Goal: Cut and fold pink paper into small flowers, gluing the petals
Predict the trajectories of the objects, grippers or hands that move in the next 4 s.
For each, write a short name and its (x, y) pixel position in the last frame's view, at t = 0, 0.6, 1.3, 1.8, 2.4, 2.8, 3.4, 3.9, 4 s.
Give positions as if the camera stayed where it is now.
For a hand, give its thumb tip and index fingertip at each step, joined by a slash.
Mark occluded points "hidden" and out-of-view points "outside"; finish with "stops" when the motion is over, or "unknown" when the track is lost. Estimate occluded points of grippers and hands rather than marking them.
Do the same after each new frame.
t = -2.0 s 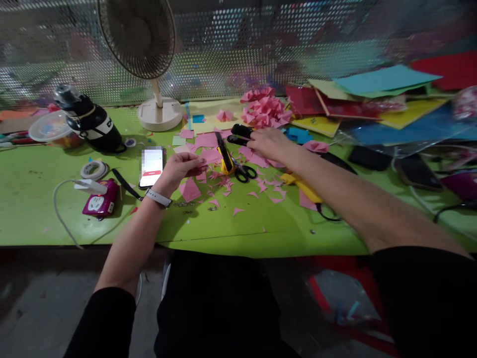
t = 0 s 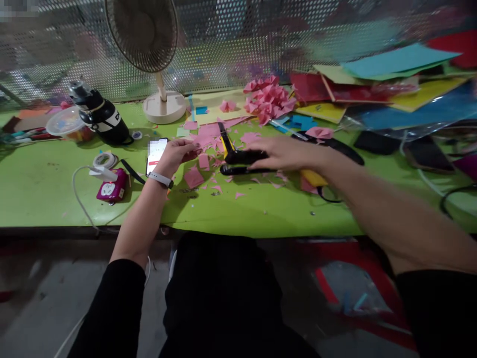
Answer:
folded pink paper flower: (198, 147) (218, 176) (223, 184) stops
left hand: (201, 145)/(196, 147) (218, 179)/(212, 179) (224, 185)/(218, 184) stops

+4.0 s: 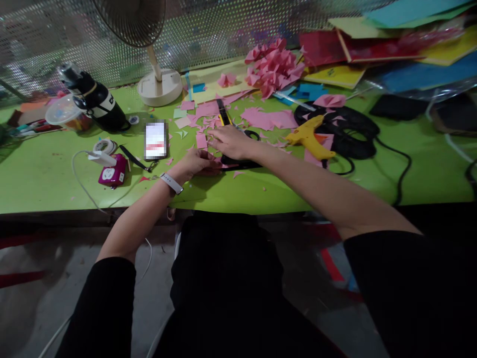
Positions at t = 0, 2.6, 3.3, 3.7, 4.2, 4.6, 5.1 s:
black stapler: (241, 163) hidden (242, 156) (253, 118) (264, 77) (255, 93) (255, 89)
folded pink paper flower: (219, 163) hidden (216, 161) (227, 164) (215, 133) (213, 136) (217, 137)
left hand: (221, 166)/(217, 163) (258, 139)/(250, 150) (212, 151)/(213, 152) (226, 166)/(224, 159) (210, 137)/(209, 131) stops

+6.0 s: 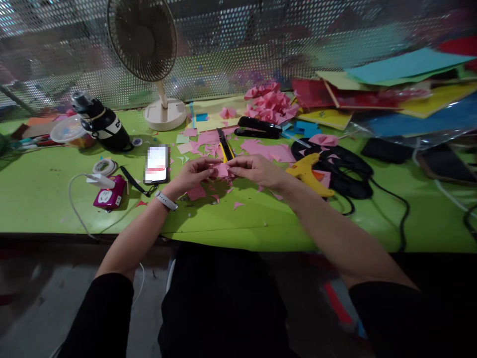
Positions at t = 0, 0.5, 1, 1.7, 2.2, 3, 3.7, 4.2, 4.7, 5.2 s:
folded pink paper flower: (221, 171) (222, 171) (222, 171) (221, 171) (222, 171) (220, 178) (218, 181) (218, 162) (224, 163) (223, 164)
left hand: (216, 173)/(220, 163) (215, 172)/(220, 163) (216, 172)/(221, 163) (216, 173)/(221, 164) (217, 170)/(218, 158) (222, 179)/(226, 164) (225, 193)/(228, 173) (221, 176)/(216, 151) (217, 170)/(222, 157) (218, 170)/(216, 165)
right hand: (227, 172)/(220, 170) (227, 171)/(220, 170) (227, 172)/(222, 170) (227, 173)/(221, 171) (226, 178)/(220, 174) (222, 186)/(212, 172) (222, 186)/(209, 172) (222, 170)/(222, 150) (216, 176)/(215, 156) (227, 166)/(220, 158)

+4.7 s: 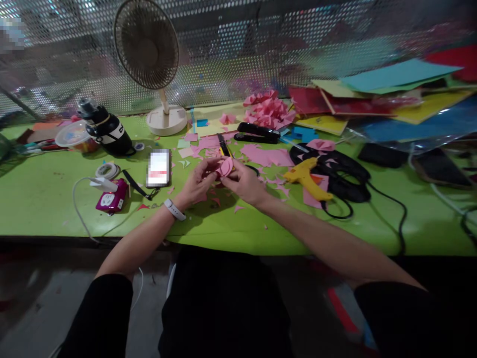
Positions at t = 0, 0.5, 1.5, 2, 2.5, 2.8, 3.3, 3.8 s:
left hand: (218, 174)/(223, 162) (219, 174)/(217, 169) (219, 174)/(218, 170) (219, 175)/(218, 170) (219, 175)/(218, 171) (219, 175)/(219, 171) (219, 176)/(219, 172) (219, 176)/(218, 168)
right hand: (217, 179)/(216, 160) (228, 170)/(221, 163) (229, 170)/(223, 164) (229, 171)/(223, 164) (229, 171)/(222, 164) (229, 171)/(223, 164) (229, 172)/(222, 165) (227, 175)/(221, 159)

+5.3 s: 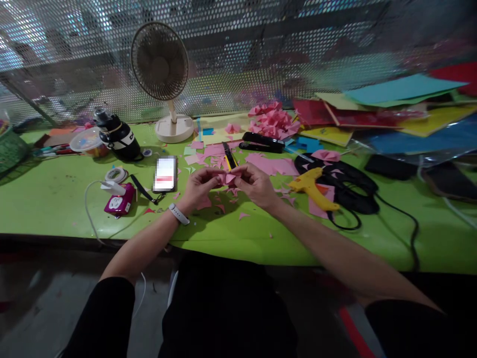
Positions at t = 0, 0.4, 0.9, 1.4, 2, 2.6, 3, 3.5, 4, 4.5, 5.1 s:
folded pink paper flower: (229, 179) (228, 176) (226, 175) (225, 175) (224, 175) (226, 175) (229, 169) (226, 171) stops
left hand: (222, 179)/(223, 174) (223, 178)/(220, 172) (222, 178)/(217, 169) (220, 176)/(215, 168) (223, 177)/(219, 171) (225, 181)/(226, 175) (213, 169)/(213, 159) (218, 173)/(218, 166) stops
right hand: (230, 181)/(230, 176) (230, 179)/(227, 175) (230, 180)/(223, 175) (229, 180)/(222, 173) (229, 178)/(221, 172) (228, 179)/(224, 176) (236, 171)/(235, 167) (235, 173)/(232, 171) (235, 174)/(231, 171) (233, 176)/(230, 174) (243, 166)/(237, 162)

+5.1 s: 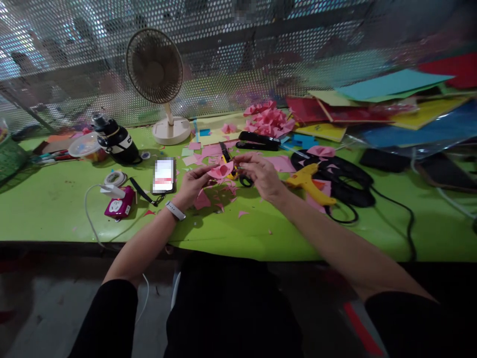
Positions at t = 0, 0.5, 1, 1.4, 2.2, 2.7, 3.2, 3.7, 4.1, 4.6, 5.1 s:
folded pink paper flower: (221, 171) (226, 176) (226, 177) (227, 180) (225, 177) (224, 176) (222, 175) (222, 173) (225, 175) stops
left hand: (215, 173)/(216, 167) (218, 177)/(221, 171) (216, 180)/(223, 173) (215, 181)/(225, 175) (222, 181)/(223, 182) (217, 192)/(220, 179) (217, 183)/(219, 169) (220, 179)/(223, 177) (219, 179)/(220, 177) stops
right hand: (240, 165)/(234, 161) (234, 176)/(227, 170) (233, 176)/(224, 173) (231, 178)/(222, 177) (227, 177)/(223, 180) (223, 197)/(210, 181) (225, 182)/(216, 184) (229, 178)/(222, 177) (228, 178)/(223, 169) stops

